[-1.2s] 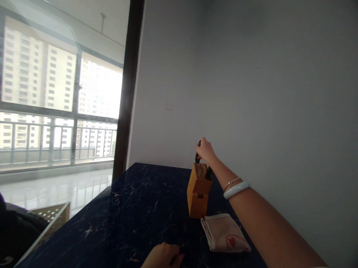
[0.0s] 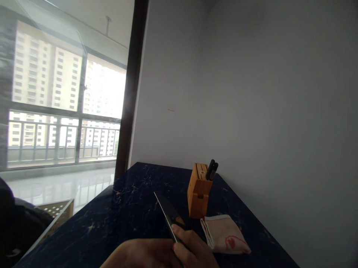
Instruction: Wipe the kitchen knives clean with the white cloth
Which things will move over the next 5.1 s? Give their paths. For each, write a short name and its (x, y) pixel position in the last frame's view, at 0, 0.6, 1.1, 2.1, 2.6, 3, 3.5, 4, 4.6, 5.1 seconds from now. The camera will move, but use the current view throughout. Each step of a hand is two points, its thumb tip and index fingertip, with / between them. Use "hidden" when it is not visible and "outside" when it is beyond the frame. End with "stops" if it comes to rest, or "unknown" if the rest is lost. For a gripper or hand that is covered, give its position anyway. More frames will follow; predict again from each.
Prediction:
steel cleaver with black handle: (169, 214) (169, 215) (161, 220) (173, 240) (176, 230) (174, 228) (176, 237) stops
white cloth with red print: (225, 234) (225, 234) (225, 234) (224, 228) (223, 229) (216, 233) (213, 226) (210, 227) (208, 229) (217, 232)
left hand: outside/(182, 256) (176, 221)/(178, 222) (151, 229)/(155, 224) (153, 239)/(159, 232) (157, 228)/(163, 215) (157, 227)/(161, 213) (164, 233)/(167, 220) (166, 234)/(171, 220) stops
right hand: (178, 255)/(174, 249) (182, 257)/(173, 257) (204, 229)/(194, 222) (227, 250)/(220, 238) (229, 245)/(222, 236) (221, 228)/(221, 225) (200, 231)/(196, 230) (195, 233)/(191, 218) (197, 234)/(189, 220) (201, 232)/(194, 220)

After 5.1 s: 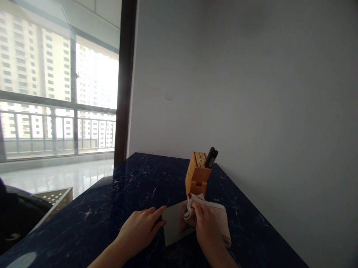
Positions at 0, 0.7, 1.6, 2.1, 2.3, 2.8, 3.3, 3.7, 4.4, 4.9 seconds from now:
steel cleaver with black handle: (175, 223) (175, 223) (177, 216) (176, 216) (176, 217) (175, 215) (179, 208) (180, 219) stops
white cloth with red print: (214, 217) (217, 217) (221, 220) (218, 219) (219, 219) (220, 218) (206, 221) (216, 214) stops
left hand: (163, 220)/(167, 207) (164, 219)/(167, 206) (160, 216)/(166, 201) (160, 216)/(165, 203) (159, 215)/(164, 202) (157, 212)/(162, 201) (159, 210)/(164, 198) (166, 219)/(168, 207) stops
right hand: (198, 216)/(191, 205) (202, 218)/(195, 209) (221, 213)/(211, 206) (220, 209)/(214, 200) (220, 207)/(215, 204) (225, 201)/(217, 198) (212, 213)/(206, 209) (201, 216)/(195, 208) (201, 208)/(198, 201) (197, 208)/(193, 203)

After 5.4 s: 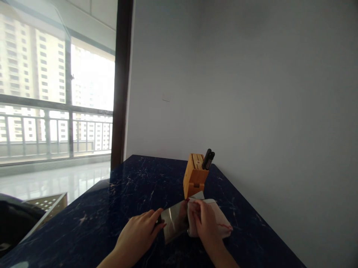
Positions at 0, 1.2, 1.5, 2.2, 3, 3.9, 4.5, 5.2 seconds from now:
steel cleaver with black handle: (177, 220) (176, 218) (176, 219) (176, 220) (173, 216) (177, 223) (175, 225) (176, 227)
right hand: (197, 212)/(194, 203) (191, 217)/(187, 211) (198, 215)/(193, 205) (194, 213)/(190, 210) (187, 221)/(181, 214) (195, 216)/(188, 208) (190, 215)/(184, 211) (190, 213)/(185, 208)

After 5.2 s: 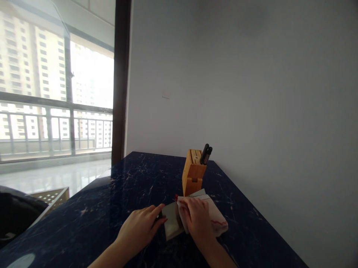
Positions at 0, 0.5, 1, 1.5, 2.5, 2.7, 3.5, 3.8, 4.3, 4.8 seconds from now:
right hand: (187, 207)/(182, 201) (191, 214)/(186, 201) (190, 208)/(188, 210) (192, 206)/(190, 206) (192, 208)/(188, 205) (190, 213)/(185, 210) (191, 213)/(186, 213) (187, 213)/(182, 213) (190, 213)/(185, 212) (193, 212)/(189, 211)

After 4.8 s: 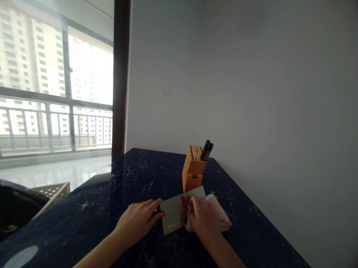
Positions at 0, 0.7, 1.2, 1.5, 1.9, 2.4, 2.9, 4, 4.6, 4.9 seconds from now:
white cloth with red print: (215, 211) (208, 211) (208, 211) (215, 211) (212, 211) (215, 210) (215, 212) (215, 213) (219, 214) (213, 213)
right hand: (193, 207)/(189, 206) (183, 215)/(179, 216) (184, 217)/(180, 220) (193, 209)/(188, 209) (188, 215)/(180, 207) (192, 206)/(192, 208) (190, 201)/(187, 199) (191, 207)/(187, 209) (197, 215)/(193, 215) (191, 215)/(187, 217)

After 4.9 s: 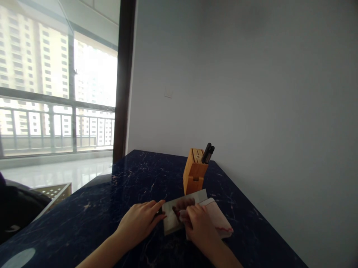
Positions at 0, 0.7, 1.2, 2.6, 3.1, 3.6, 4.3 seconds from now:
white cloth with red print: (214, 217) (204, 218) (205, 218) (215, 215) (205, 218) (216, 215) (218, 215)
right hand: (192, 218)/(188, 220) (202, 201)/(198, 194) (209, 199)/(206, 195) (201, 202)/(196, 196) (208, 198)/(205, 193) (197, 216)/(190, 215) (198, 212)/(192, 209)

